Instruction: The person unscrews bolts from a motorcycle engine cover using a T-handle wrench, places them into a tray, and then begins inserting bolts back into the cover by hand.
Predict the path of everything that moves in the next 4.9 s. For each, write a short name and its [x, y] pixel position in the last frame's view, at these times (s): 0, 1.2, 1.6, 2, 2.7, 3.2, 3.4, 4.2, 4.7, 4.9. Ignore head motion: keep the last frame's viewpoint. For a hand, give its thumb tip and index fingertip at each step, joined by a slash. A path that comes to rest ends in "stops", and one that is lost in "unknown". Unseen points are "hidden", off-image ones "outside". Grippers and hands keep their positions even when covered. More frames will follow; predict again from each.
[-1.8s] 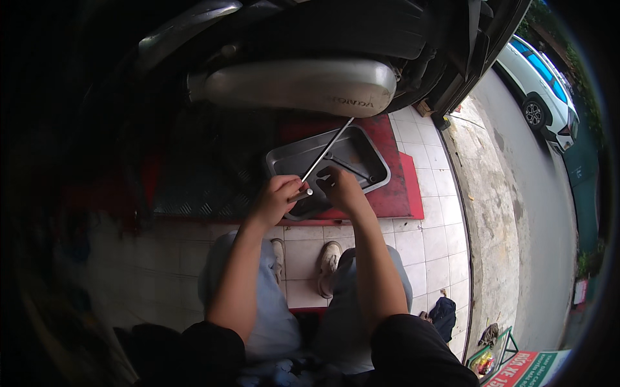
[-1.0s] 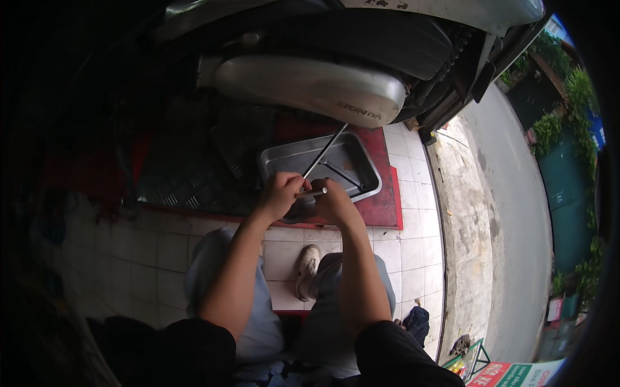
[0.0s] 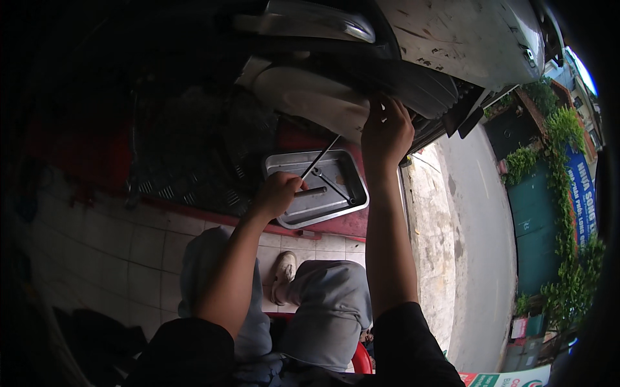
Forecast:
steel T-handle wrench: [312, 165] [307, 165] [311, 176] [311, 180] [320, 184] [316, 223] [316, 224] [260, 201] [207, 177] [206, 182]
small steel bolt: [384, 108] [335, 112] [329, 109] [322, 105] [312, 100] hidden hidden hidden hidden hidden
left hand: [298, 180]/[303, 190] [298, 180]/[300, 189] [305, 184]/[305, 194] [309, 185]/[309, 194] [313, 194]/[313, 201] [315, 218]/[312, 223] [311, 219]/[307, 223] [297, 208]/[296, 218] [187, 187]/[197, 202] [195, 187]/[201, 200]
right hand: [377, 100]/[378, 95] [346, 107]/[347, 91] [312, 76]/[315, 68] [316, 68]/[314, 68] [332, 95]/[329, 96] [306, 186]/[306, 185] [295, 183]/[293, 180] [269, 66]/[270, 68] [313, 193]/[314, 196] [302, 191]/[309, 189]

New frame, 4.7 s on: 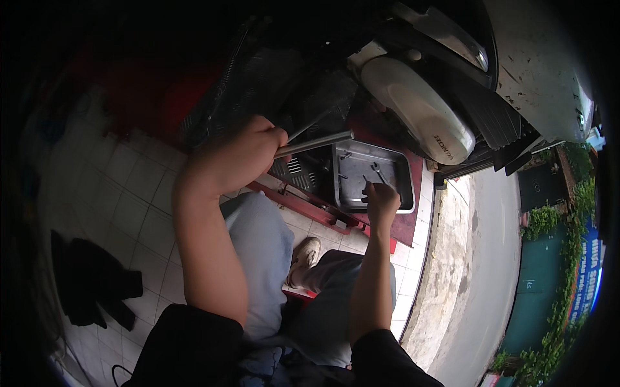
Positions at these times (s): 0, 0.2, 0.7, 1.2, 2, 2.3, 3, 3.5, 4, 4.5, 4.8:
steel T-handle wrench: [298, 134] [301, 137] [322, 141] [324, 147] [319, 126] [322, 147] [333, 125] [323, 131] [325, 130] [325, 128] [340, 137]
left hand: [274, 136]/[278, 156] [289, 138]/[287, 154] [325, 188]/[308, 181] [311, 187]/[299, 177] [297, 150]/[275, 171] [307, 152]/[291, 177] [349, 209]/[337, 187] [352, 231]/[311, 211] [347, 226]/[308, 209] [367, 235]/[320, 221] [397, 247]/[363, 233]
right hand: [370, 184]/[369, 187] [359, 179]/[364, 180] [354, 172]/[361, 167] [350, 172]/[355, 168] [336, 256]/[325, 227] [305, 236]/[320, 206] [271, 204]/[232, 191] [246, 216]/[228, 191] [250, 217]/[236, 198] [246, 211]/[221, 183] [254, 213]/[232, 181]

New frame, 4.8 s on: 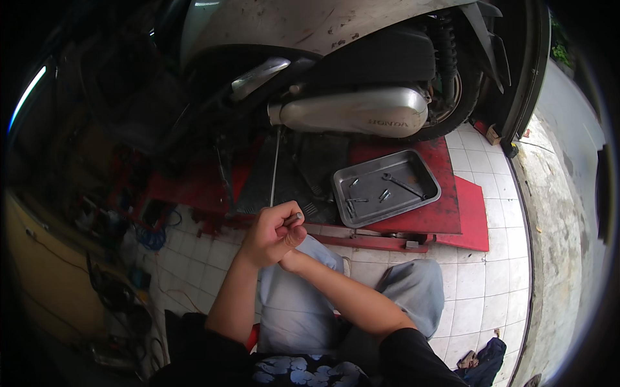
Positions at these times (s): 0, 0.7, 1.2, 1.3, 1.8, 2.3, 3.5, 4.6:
steel T-handle wrench: [274, 178] [270, 175] [272, 181] [272, 180] [264, 189] [258, 186] [255, 182] [253, 182]
left hand: [310, 231]/[294, 230] [294, 227]/[277, 236] [301, 253]/[271, 239] [298, 252]/[266, 238] [241, 230]/[222, 237] [210, 210]/[205, 229] [262, 249]/[245, 232] [243, 224]/[237, 221]
right hand: [260, 243]/[251, 230] [256, 248]/[247, 249] [252, 261]/[256, 260] [253, 262]/[258, 261] [263, 255]/[268, 254] [274, 257]/[281, 257] [262, 230]/[263, 231] [294, 212]/[278, 244]

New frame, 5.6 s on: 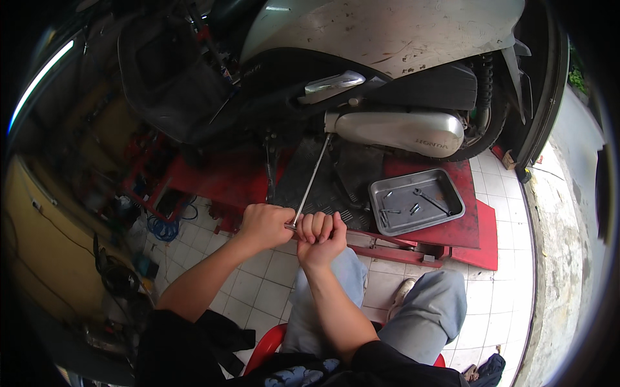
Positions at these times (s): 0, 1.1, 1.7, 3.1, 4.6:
steel T-handle wrench: [309, 186] [316, 189] [311, 186] [307, 216] [309, 189]
left hand: [292, 223]/[284, 223] [311, 231]/[292, 236] [318, 253]/[314, 253] [309, 239]/[293, 250] [325, 211]/[331, 219]
right hand: [338, 215]/[325, 240] [403, 231]/[370, 238] [326, 217]/[331, 233] [337, 255]/[338, 266] [284, 210]/[296, 189]

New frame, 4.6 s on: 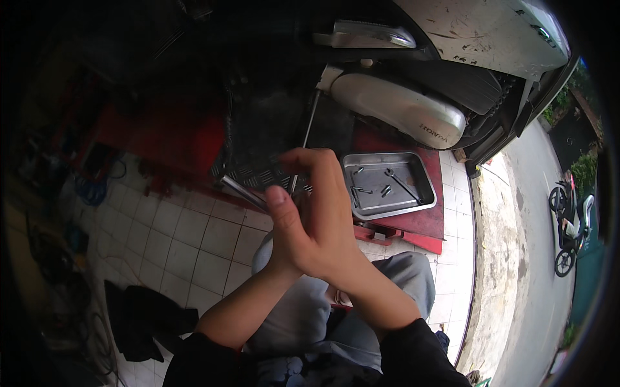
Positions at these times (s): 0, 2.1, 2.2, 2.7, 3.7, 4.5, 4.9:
steel T-handle wrench: [300, 160] [292, 154] [286, 154] [281, 153] [280, 151] [278, 152] [283, 157]
left hand: [311, 190]/[317, 201] [308, 136]/[298, 137] [301, 139]/[290, 134] [297, 141]/[292, 137] [297, 136]/[287, 134] [301, 139]/[290, 132] [296, 140]/[290, 129]
right hand: [273, 196]/[290, 160] [289, 189]/[262, 178] [278, 190]/[259, 186] [284, 173]/[256, 168] [273, 178]/[261, 170] [266, 178]/[247, 164] [268, 164]/[255, 163]

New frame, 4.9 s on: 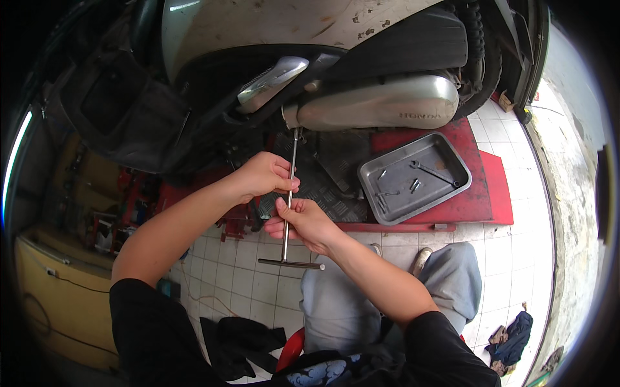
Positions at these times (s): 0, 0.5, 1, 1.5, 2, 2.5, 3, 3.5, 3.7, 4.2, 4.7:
steel T-handle wrench: [290, 198] [286, 197] [282, 198] [295, 197] [294, 210] [359, 223] [365, 211] [389, 204] [410, 201] stops
small steel bolt: hidden hidden hidden hidden [301, 131] [301, 131] [297, 128] [332, 161] [378, 184] hidden hidden
left hand: [295, 182]/[294, 169] [297, 174]/[298, 172] [295, 174]/[296, 175] [299, 180]/[302, 180] [303, 187]/[305, 188] [307, 137]/[302, 133] [293, 127]/[290, 123] [323, 165]/[323, 161] [375, 185]/[373, 182] [343, 133]/[348, 136] [335, 76]/[344, 91]
right hand: [274, 211]/[269, 210] [274, 213]/[270, 209] [277, 216]/[272, 212] [288, 223]/[272, 204] [275, 231]/[288, 236] [350, 228]/[349, 240] [355, 213]/[359, 225] [381, 199]/[380, 210] [403, 193]/[400, 203] [410, 189]/[406, 197] [408, 189]/[408, 197]

